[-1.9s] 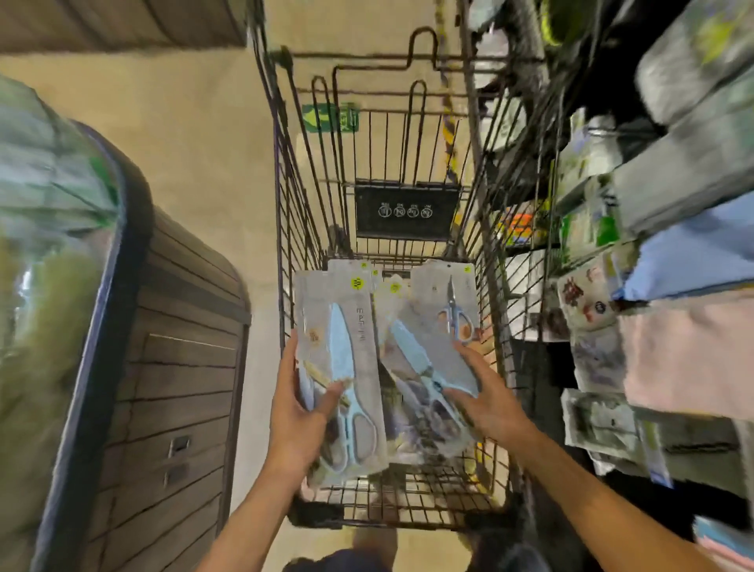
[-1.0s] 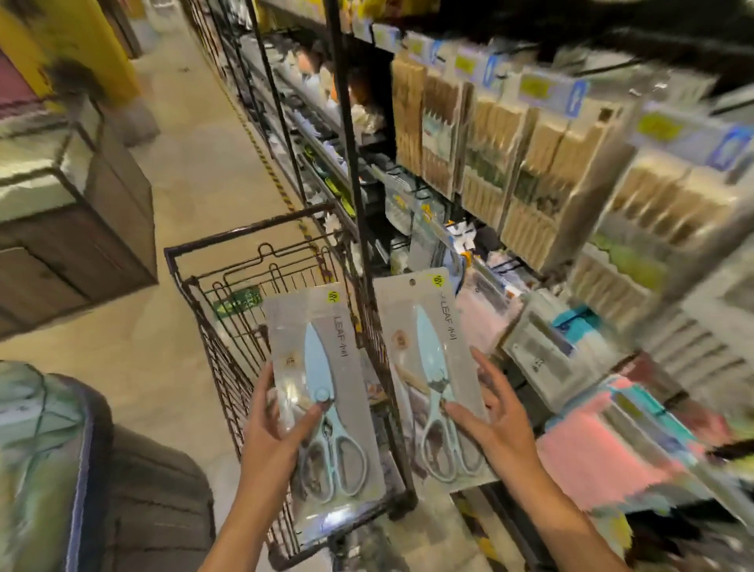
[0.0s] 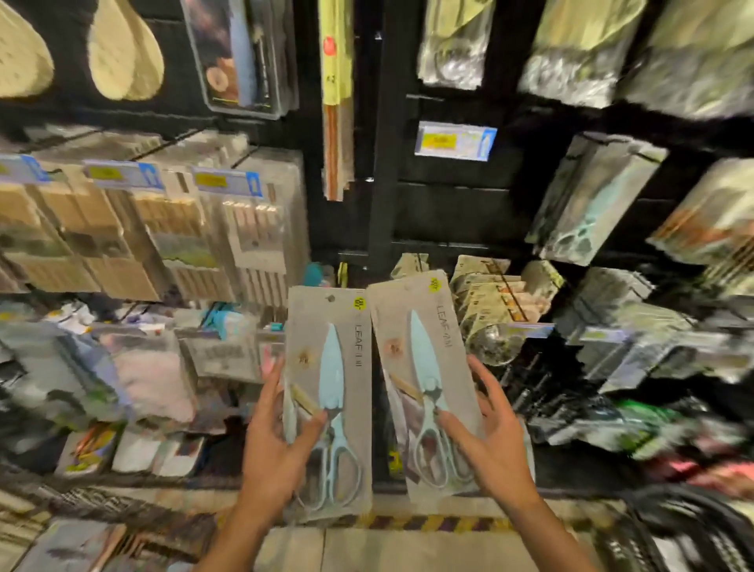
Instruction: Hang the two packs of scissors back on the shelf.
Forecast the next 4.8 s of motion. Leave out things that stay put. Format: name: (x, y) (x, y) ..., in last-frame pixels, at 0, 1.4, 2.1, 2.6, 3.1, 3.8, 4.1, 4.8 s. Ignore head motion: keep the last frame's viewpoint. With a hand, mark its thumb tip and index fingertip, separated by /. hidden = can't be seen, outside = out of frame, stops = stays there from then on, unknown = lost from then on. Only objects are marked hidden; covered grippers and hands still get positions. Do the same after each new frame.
pack of light turquoise scissors: (330, 401) (611, 272) (607, 255) (602, 238) (617, 222) (637, 251) (645, 263) (654, 254)
pack of light turquoise scissors: (426, 383) (688, 275) (676, 256) (652, 236) (618, 221) (701, 208) hidden hidden
left hand: (322, 410)/(280, 355) (621, 285)/(582, 229) (610, 273)/(590, 216) (604, 256)/(585, 199) (624, 243)/(594, 184) (642, 265)/(618, 208) (645, 289)/(629, 218) (661, 272)/(637, 200)
right hand: (438, 414)/(464, 360) (698, 303)/(737, 264) (682, 281)/(715, 243) (650, 255)/(695, 219) (618, 240)/(654, 207) (656, 261)/(696, 208) (673, 270)/(712, 223) (690, 250)/(708, 211)

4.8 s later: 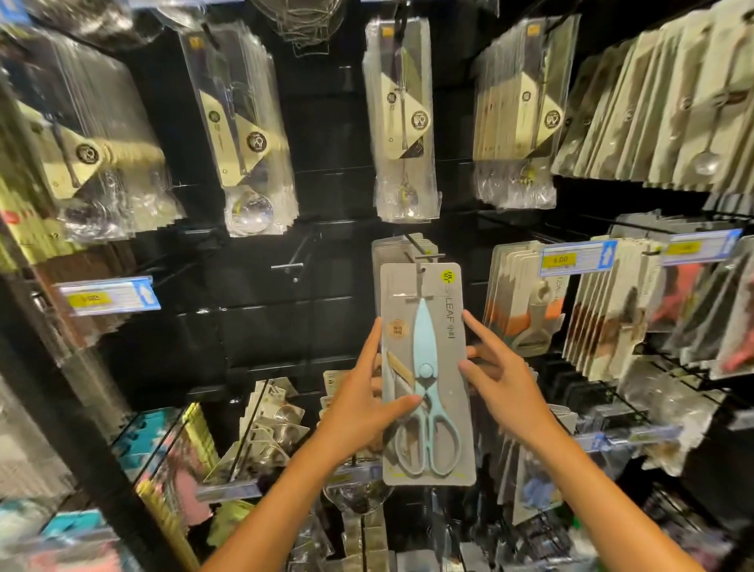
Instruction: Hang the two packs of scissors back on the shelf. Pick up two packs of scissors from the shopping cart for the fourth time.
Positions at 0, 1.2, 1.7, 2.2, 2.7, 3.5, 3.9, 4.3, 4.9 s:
pack of light turquoise scissors: (425, 372) (409, 309) (409, 309) hidden hidden hidden hidden hidden hidden
left hand: (423, 398)/(380, 314) (391, 381)/(364, 323) outside/(242, 507) outside unknown
right hand: (463, 360)/(466, 312) (426, 366)/(446, 317) (315, 536)/(302, 489) outside outside outside outside outside outside

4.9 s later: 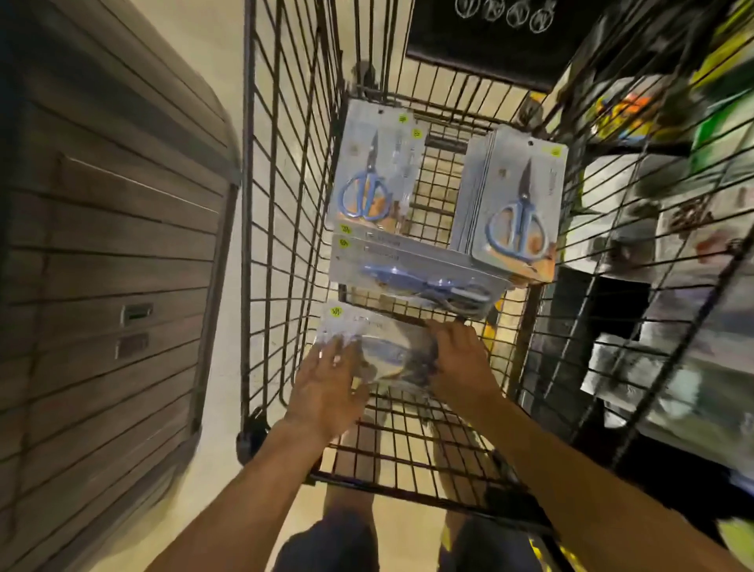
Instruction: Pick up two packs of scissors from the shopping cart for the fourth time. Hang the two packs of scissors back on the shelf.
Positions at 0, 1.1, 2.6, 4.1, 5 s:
pack of slate blue scissors: (383, 348) (383, 308) (346, 316) hidden hidden
left hand: (365, 376)/(351, 330) (395, 336)/(336, 265) (357, 348)/(273, 244) unknown
right hand: (426, 372)/(429, 321) (408, 357)/(431, 286) (545, 314)/(558, 255) unknown

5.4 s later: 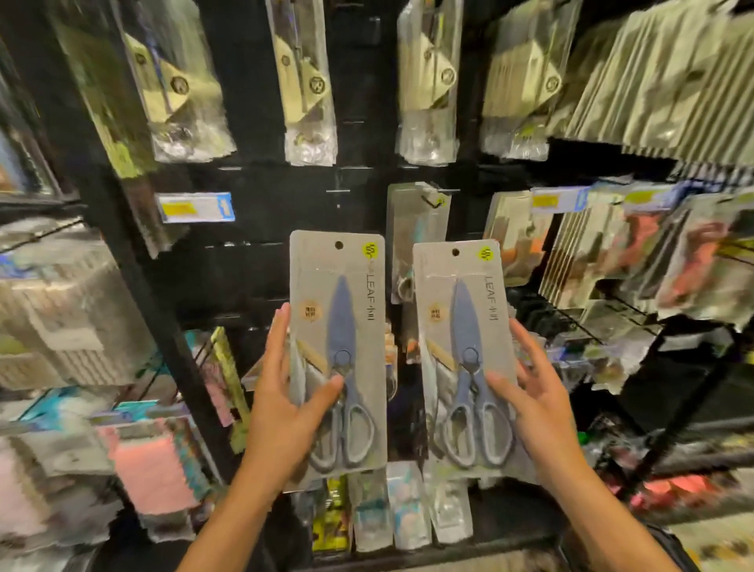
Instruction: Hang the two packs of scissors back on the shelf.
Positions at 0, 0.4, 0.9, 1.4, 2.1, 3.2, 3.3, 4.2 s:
pack of slate blue scissors: (338, 356) (355, 315) (361, 277) (379, 265) (376, 247) (407, 282) (413, 290) (440, 279)
pack of slate blue scissors: (468, 357) (459, 322) (448, 289) (446, 283) (429, 261) (448, 237) (448, 237) hidden
left hand: (340, 376)/(287, 305) (359, 337)/(311, 270) (363, 297)/(320, 238) (382, 288)/(339, 230) (377, 268)/(334, 213) (413, 300)/(370, 250) (417, 311)/(376, 259) (435, 299)/(405, 247)
right hand: (487, 369)/(512, 319) (477, 332)/(499, 288) (466, 296)/(484, 255) (461, 291)/(479, 252) (443, 272)/(459, 237) (431, 297)/(439, 254) (438, 302)/(447, 260) (459, 287)/(471, 247)

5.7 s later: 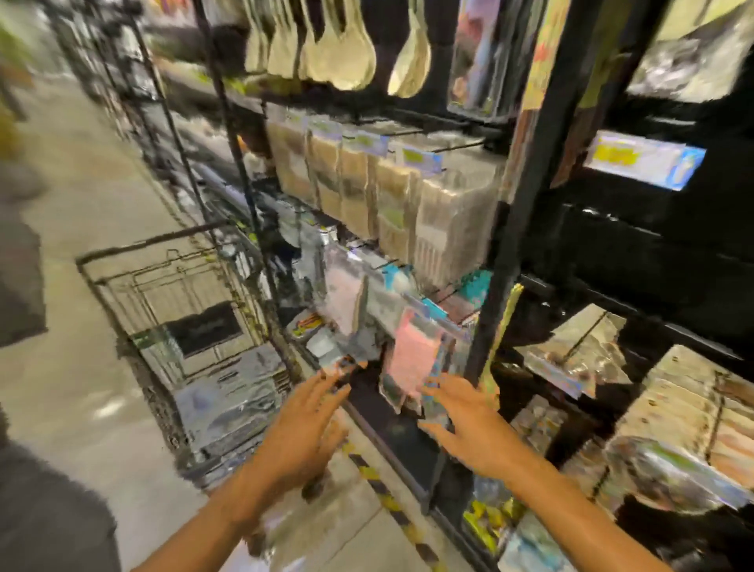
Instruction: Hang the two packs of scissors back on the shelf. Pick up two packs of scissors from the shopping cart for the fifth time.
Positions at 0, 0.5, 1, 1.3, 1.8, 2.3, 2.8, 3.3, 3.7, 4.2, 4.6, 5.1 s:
pack of slate blue scissors: hidden (254, 446) (254, 446) (254, 446) (254, 446) (246, 448) (248, 455) (234, 415) (219, 419) (203, 425) (204, 426) (190, 391)
pack of slate blue scissors: hidden (238, 407) (238, 407) (238, 407) (238, 407) (238, 407) (238, 407) (238, 407) (238, 407) (230, 410) (237, 419) (236, 380)
left hand: (353, 422)/(351, 379) (154, 477)/(173, 451) (204, 418)/(192, 410) (215, 404)/(203, 399) (220, 415)/(210, 413) (233, 446)/(219, 445) (233, 457)/(220, 452) (227, 421)/(209, 417) (221, 415)/(194, 411) (207, 422)/(173, 418) (208, 423)/(174, 419) (193, 389)/(160, 382)
right hand: (423, 421)/(423, 382) (295, 431)/(294, 404) (275, 379)/(269, 365) (264, 374)/(260, 370) (267, 391)/(266, 394) (263, 431)/(257, 423) (263, 435)/(260, 433) (250, 407)/(239, 391) (229, 415)/(225, 402) (248, 410)/(224, 395) (251, 418)/(228, 397) (235, 379)/(234, 354)

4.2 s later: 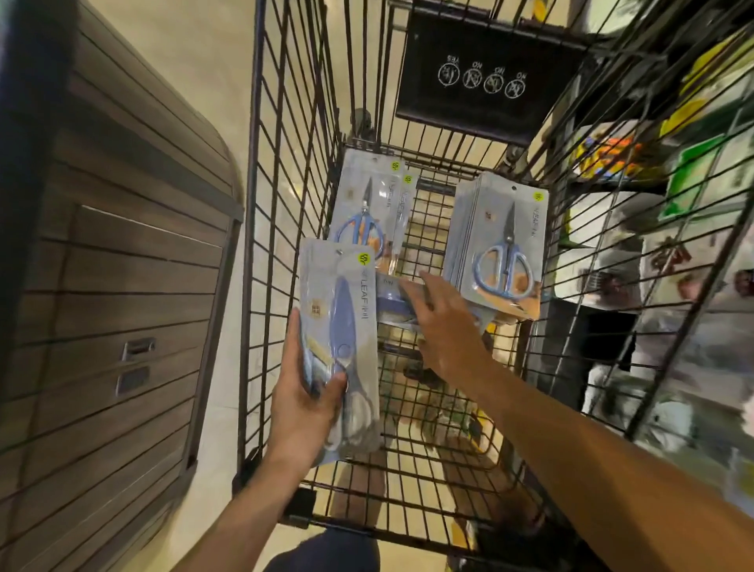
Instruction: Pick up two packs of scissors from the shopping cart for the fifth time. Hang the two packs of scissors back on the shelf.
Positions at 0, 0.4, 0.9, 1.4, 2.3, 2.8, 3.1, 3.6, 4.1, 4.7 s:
pack of slate blue scissors: (341, 348) (342, 348) (343, 351) outside hidden hidden hidden hidden hidden hidden
pack of slate blue scissors: (401, 303) (400, 320) (450, 347) outside hidden hidden hidden hidden hidden hidden
left hand: (345, 371)/(298, 308) (346, 372)/(300, 307) (346, 382)/(286, 287) unknown
right hand: (425, 342)/(409, 279) (418, 346)/(412, 282) (452, 367)/(500, 291) unknown

